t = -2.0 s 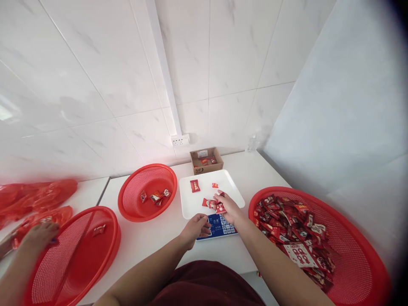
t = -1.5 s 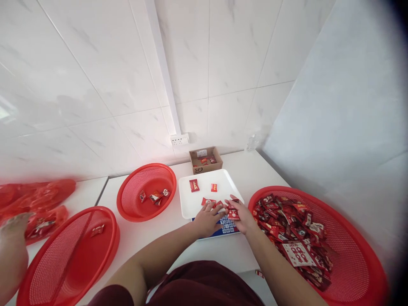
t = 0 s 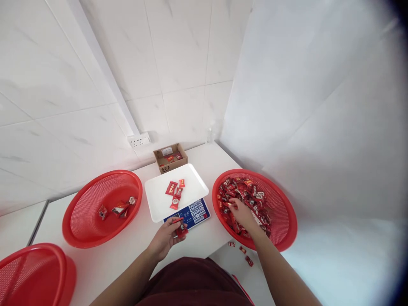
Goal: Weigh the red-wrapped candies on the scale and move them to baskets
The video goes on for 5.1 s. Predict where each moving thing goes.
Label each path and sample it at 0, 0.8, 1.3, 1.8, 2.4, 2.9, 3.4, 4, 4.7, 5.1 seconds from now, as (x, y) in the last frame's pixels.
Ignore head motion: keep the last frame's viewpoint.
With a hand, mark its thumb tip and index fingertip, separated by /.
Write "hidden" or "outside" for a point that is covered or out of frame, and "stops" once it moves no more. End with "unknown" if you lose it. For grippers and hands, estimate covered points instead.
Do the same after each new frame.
small dark red candy: (182, 228) (182, 232) (163, 201) (166, 196) hidden hidden (166, 197) stops
left hand: (182, 222)/(179, 221) (185, 224)/(182, 223) (165, 202)/(161, 197) (169, 208)/(168, 199) (186, 199)/(185, 186) (185, 207)/(184, 194) (180, 225)/(180, 212) (182, 229)/(181, 216) (157, 222)/(155, 211) (153, 218)/(152, 208)
right hand: (229, 205)/(227, 201) (240, 206)/(241, 203) (228, 218)/(226, 214) (228, 218)/(226, 214) (229, 218)/(227, 214) (230, 217)/(228, 213) (236, 205)/(233, 203) (229, 197)/(228, 199) (219, 202)/(218, 197) (235, 216)/(234, 211)

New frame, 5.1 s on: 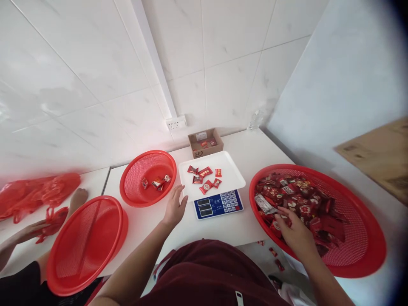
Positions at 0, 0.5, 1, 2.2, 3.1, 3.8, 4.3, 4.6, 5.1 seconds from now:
red plastic basket: (148, 178) (148, 178) (148, 178) (148, 178) (148, 178) (148, 178) (148, 178) (150, 202) (102, 243)
red plastic basket: (86, 243) (86, 243) (86, 243) (86, 243) (86, 243) (86, 243) (78, 239) (79, 222) (118, 179)
left hand: (185, 196)/(185, 187) (195, 190)/(193, 179) (204, 184)/(201, 173) (216, 189)/(216, 181) (203, 210)/(202, 200) (139, 199)/(134, 193) (133, 193)/(114, 189) (123, 202)/(113, 191) (108, 208)/(122, 198)
right hand: (277, 215)/(276, 209) (265, 219)/(263, 211) (264, 220)/(262, 213) (266, 218)/(262, 213) (270, 209)/(271, 204) (266, 220)/(264, 214) (267, 220)/(264, 215) stops

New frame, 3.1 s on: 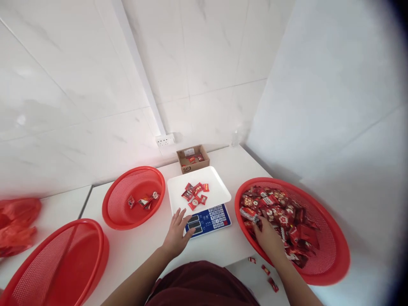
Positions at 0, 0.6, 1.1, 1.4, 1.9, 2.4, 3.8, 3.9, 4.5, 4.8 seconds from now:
red plastic basket: (134, 197) (134, 197) (134, 197) (136, 223) (72, 280) (60, 257) stops
red plastic basket: (55, 265) (55, 265) (44, 277) (47, 254) (100, 198) (136, 197) stops
red candy with white lettering: (198, 188) (198, 188) (198, 188) (198, 188) (198, 188) (198, 188) (198, 188) (198, 188) (203, 191) (206, 193)
small orange-red candy: (205, 187) (205, 187) (205, 187) (205, 187) (205, 187) (205, 187) (205, 187) (205, 187) (205, 187) (209, 194)
small dark red candy: (187, 196) (187, 196) (187, 196) (187, 196) (187, 196) (187, 196) (181, 187) (169, 183) (137, 202) (137, 202)
small dark brown-red candy: (189, 188) (189, 188) (189, 188) (189, 188) (189, 188) (189, 188) (185, 186) (174, 182) (146, 193) (146, 193)
left hand: (192, 228)/(191, 217) (124, 220)/(119, 213) (117, 213)/(95, 209) (105, 225)/(95, 212) (86, 233)/(104, 220) (112, 221)/(120, 214) (180, 193)/(186, 192) (169, 189)/(174, 188) (205, 203)/(205, 190) (211, 196)/(209, 189)
right hand: (255, 222)/(255, 217) (251, 233)/(250, 227) (252, 233)/(250, 228) stops

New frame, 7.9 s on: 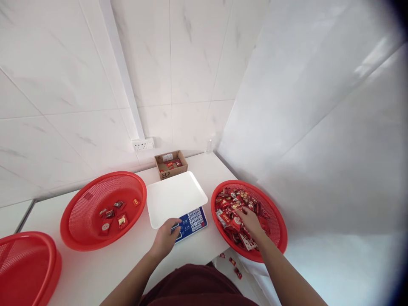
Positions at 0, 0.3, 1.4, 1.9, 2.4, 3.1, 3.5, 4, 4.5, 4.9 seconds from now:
dark red gold-patterned packet: hidden (213, 210) (171, 198) stops
red packet with white dots: hidden (223, 231) (198, 225) (200, 233) (194, 230) (182, 231) (181, 234) (185, 234) (183, 233) (180, 232)
red candy with round white logo: hidden hidden (185, 225) (194, 242) (190, 242) (178, 247) (176, 249) (181, 249) (179, 248) (177, 247)
left hand: (178, 226)/(182, 222) (206, 216)/(207, 213) (187, 223)/(186, 224) (197, 228)/(195, 233) (193, 227)/(189, 232) (181, 231)/(180, 232) (180, 232)/(180, 234) (184, 233)/(183, 234) (182, 232)/(182, 234) (179, 231)/(179, 233)
right hand: (235, 207)/(235, 209) (215, 213)/(211, 208) (193, 217)/(192, 214) (211, 214)/(207, 212) (223, 221)/(224, 213) (234, 215)/(232, 205) (232, 217)/(228, 209) (231, 208)/(230, 201) (220, 205)/(224, 201) (226, 206)/(225, 204)

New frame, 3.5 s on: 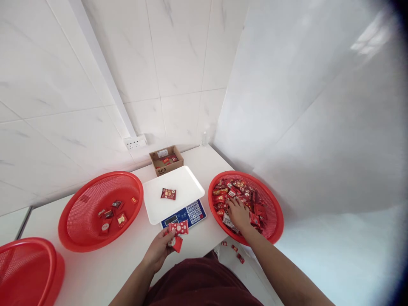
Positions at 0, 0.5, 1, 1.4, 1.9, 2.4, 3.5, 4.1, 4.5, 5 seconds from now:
dark red gold-patterned packet: (168, 194) (168, 194) (168, 194) (168, 194) (168, 194) (168, 194) (168, 194) (167, 188) stops
red packet with white dots: (179, 228) (183, 228) (181, 227) (178, 226) (170, 230) (167, 232) (182, 187) stops
red candy with round white logo: (175, 243) (180, 243) (178, 242) (176, 241) (167, 247) (164, 249) hidden hidden hidden (164, 192)
red candy with white lettering: hidden hidden (220, 198) (226, 197) (189, 192) (174, 201) stops
left hand: (176, 227)/(178, 228) (181, 227)/(181, 228) (179, 227)/(180, 228) (176, 226)/(177, 227) (165, 231)/(166, 233) (161, 235)/(163, 236) (164, 210)/(160, 200) (178, 201)/(175, 190) (184, 198)/(183, 188) (110, 219)/(93, 214)
right hand: (230, 208)/(226, 200) (228, 199)/(227, 193) (218, 197)/(222, 193) (223, 198)/(223, 196) (188, 193)/(189, 193) (170, 219)/(169, 215) (219, 217)/(217, 213) (220, 223)/(218, 219) stops

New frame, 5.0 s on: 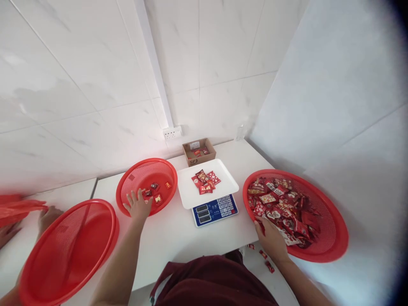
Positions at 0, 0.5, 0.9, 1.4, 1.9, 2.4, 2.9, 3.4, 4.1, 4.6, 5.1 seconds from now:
red plastic basket: (69, 252) (57, 260) (70, 218) (126, 188) (142, 186) stops
red plastic basket: (147, 187) (145, 203) (141, 216) (75, 269) (70, 251) stops
red packet with white dots: (214, 178) (214, 178) (214, 178) (214, 178) (214, 178) (214, 178) (214, 178) (214, 178) (214, 178) (214, 183) (189, 195)
red candy with round white logo: (196, 180) (196, 180) (196, 180) (196, 180) (196, 180) (196, 180) (196, 180) (194, 179) (151, 198) stops
red candy with white lettering: (205, 189) (205, 189) (205, 189) (205, 189) (205, 189) (205, 188) (165, 181) (134, 196) stops
left hand: (151, 196)/(139, 190) (123, 213)/(103, 206) (115, 212)/(109, 204) (104, 221)/(120, 212) (132, 204)/(142, 197) (210, 192)/(209, 187) (168, 181)/(165, 176) (198, 186)/(201, 182) (164, 194)/(164, 187) (183, 203)/(186, 199) (191, 191)/(195, 192)
right hand: (256, 223)/(254, 218) (256, 223)/(255, 218) (256, 223)/(255, 218) (256, 223)/(255, 218) (256, 223)/(255, 218) (256, 223)/(255, 219) (255, 222)/(255, 218) (255, 222)/(255, 219) (216, 191)/(217, 183) (215, 185)/(213, 181) (190, 201)/(185, 194)

